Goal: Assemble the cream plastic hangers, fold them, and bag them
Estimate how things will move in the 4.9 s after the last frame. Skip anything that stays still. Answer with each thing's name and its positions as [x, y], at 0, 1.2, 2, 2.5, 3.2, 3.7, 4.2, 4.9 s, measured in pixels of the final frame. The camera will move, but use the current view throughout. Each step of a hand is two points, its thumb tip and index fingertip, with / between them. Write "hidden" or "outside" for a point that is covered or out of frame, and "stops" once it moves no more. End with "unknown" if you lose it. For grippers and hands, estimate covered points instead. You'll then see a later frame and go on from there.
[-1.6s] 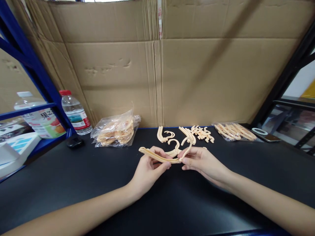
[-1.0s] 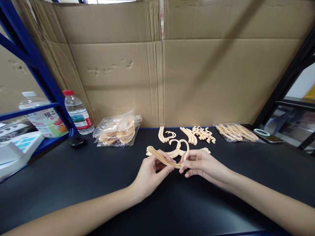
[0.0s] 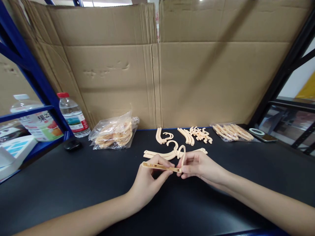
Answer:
cream plastic hanger arm: [160, 167] [159, 154] [158, 153] [158, 153] [156, 150] [155, 153] [160, 156] [158, 151]
cream plastic hanger hook: [184, 150] [179, 150] [173, 147] [172, 147] [170, 146] [167, 150] [172, 159] [172, 150]
cream plastic hanger arm: [184, 134] [184, 134] [184, 133] [187, 131] [180, 131] [184, 145] [181, 150] [181, 148]
left hand: [172, 170]/[171, 170] [177, 169]/[169, 164] [178, 169]/[174, 162] [178, 169]/[175, 164] [175, 166]/[172, 161] [176, 167]/[172, 164] [179, 173]/[175, 171] [179, 171]/[175, 165]
right hand: [179, 170]/[180, 169] [175, 170]/[175, 170] [187, 141]/[184, 142] [192, 128]/[190, 128] [186, 147]/[186, 140] [179, 161]/[176, 156] [177, 169]/[175, 165] [176, 170]/[179, 165]

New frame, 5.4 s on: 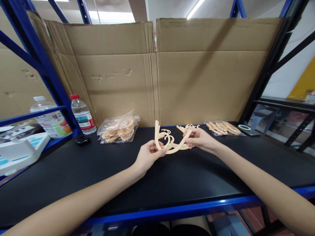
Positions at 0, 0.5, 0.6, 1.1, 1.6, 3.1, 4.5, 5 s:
cream plastic hanger arm: [157, 138] [155, 148] [156, 149] [162, 155] [162, 154] [161, 152] [156, 152] [160, 154]
cream plastic hanger arm: [181, 144] [184, 153] [185, 152] [187, 150] [184, 152] [183, 150] [185, 151] [186, 149]
left hand: [169, 151]/[164, 147] [159, 143]/[154, 141] [156, 145]/[152, 143] [156, 154]/[155, 157] [163, 157]/[165, 147] [159, 153]/[164, 150] [145, 141]/[148, 139] [151, 142]/[150, 140]
right hand: [184, 142]/[183, 138] [195, 153]/[196, 149] [196, 152]/[197, 149] [196, 147]/[197, 146] [183, 151]/[178, 141] [181, 151]/[177, 147] [197, 151]/[197, 149] [197, 150]/[199, 149]

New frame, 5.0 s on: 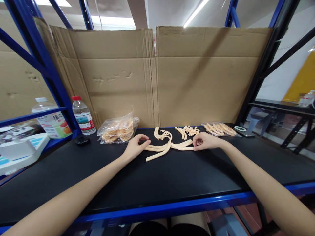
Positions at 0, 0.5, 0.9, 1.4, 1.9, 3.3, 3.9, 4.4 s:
cream plastic hanger arm: [155, 133] [155, 133] [155, 133] [155, 133] [155, 133] [151, 127] [159, 147] [158, 150]
cream plastic hanger hook: [166, 132] [166, 132] [166, 132] [166, 132] [163, 132] [175, 128] [176, 139] [175, 139]
left hand: [150, 142]/[149, 141] [149, 152]/[149, 151] [148, 153]/[150, 149] [151, 133]/[152, 132] [153, 130]/[152, 128] [154, 129]/[153, 126] [167, 152]/[164, 150] [168, 154]/[163, 152]
right hand: [194, 150]/[196, 149] [193, 147]/[194, 147] [193, 147]/[193, 144] [175, 133]/[172, 133] [165, 135]/[162, 135] [176, 137]/[178, 133] [173, 146]/[174, 145] [172, 150]/[175, 151]

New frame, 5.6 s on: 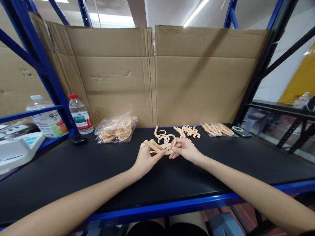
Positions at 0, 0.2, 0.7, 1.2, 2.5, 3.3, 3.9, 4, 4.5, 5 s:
cream plastic hanger arm: [155, 147] [155, 146] [154, 144] [149, 141] [150, 141] [151, 146] [153, 149] [152, 148] [151, 145] [146, 138]
cream plastic hanger hook: [173, 138] [173, 138] [172, 137] [165, 138] [164, 137] [163, 143] [164, 148] [164, 148] [164, 139] [157, 130]
cream plastic hanger arm: [179, 131] [179, 131] [179, 131] [179, 130] [171, 128] [176, 136] [173, 143] [173, 142] [170, 138] [177, 144]
left hand: [167, 150]/[163, 152] [165, 149]/[160, 149] [170, 155]/[166, 151] [168, 152]/[164, 149] [168, 152]/[164, 149] [170, 156]/[166, 154] [170, 159]/[167, 156] [169, 159]/[166, 156] [169, 156]/[164, 154] [163, 144]/[158, 144]
right hand: [169, 150]/[172, 149] [168, 149]/[171, 148] [168, 150]/[169, 146] [182, 136]/[180, 135] [181, 132]/[182, 129] [170, 149]/[170, 146] [170, 154]/[168, 152] [170, 155]/[168, 152] [168, 154]/[170, 153] [183, 143]/[183, 140]

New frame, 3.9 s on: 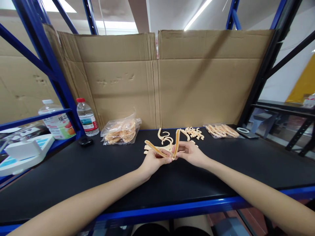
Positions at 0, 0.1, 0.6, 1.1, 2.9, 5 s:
cream plastic hanger arm: [157, 150] [156, 150] [155, 146] [151, 139] [157, 152] [157, 152]
cream plastic hanger hook: [168, 149] [168, 149] [168, 141] [160, 132] [169, 138] [169, 138]
cream plastic hanger arm: [177, 144] [177, 143] [174, 140] [181, 145] [186, 151] [186, 151]
left hand: [174, 160]/[171, 158] [173, 160]/[170, 158] [174, 157]/[168, 155] [167, 145]/[162, 145] unknown
right hand: [174, 156]/[172, 153] [174, 156]/[172, 153] [173, 155]/[174, 154] [187, 144]/[187, 141] [190, 138]/[190, 140] [187, 140]/[187, 143]

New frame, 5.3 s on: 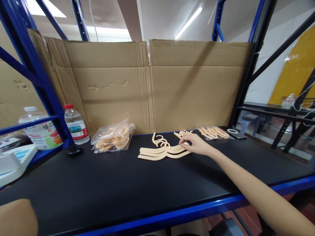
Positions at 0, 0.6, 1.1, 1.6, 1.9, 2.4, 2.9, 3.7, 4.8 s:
cream plastic hanger arm: [153, 138] [153, 138] [153, 138] [151, 136] [147, 130] [151, 152] [150, 155] [151, 160] [156, 164]
cream plastic hanger hook: [160, 137] [160, 137] [160, 137] [158, 136] [160, 126] [170, 140] [170, 144] [172, 142] [168, 149]
right hand: [181, 144]/[181, 147] [183, 139]/[183, 142] [164, 133]/[165, 133] [156, 135]/[158, 135] [161, 125]/[163, 128] [173, 142]/[175, 142] [171, 146]/[172, 149] [167, 157]/[168, 156] [167, 164]/[169, 162]

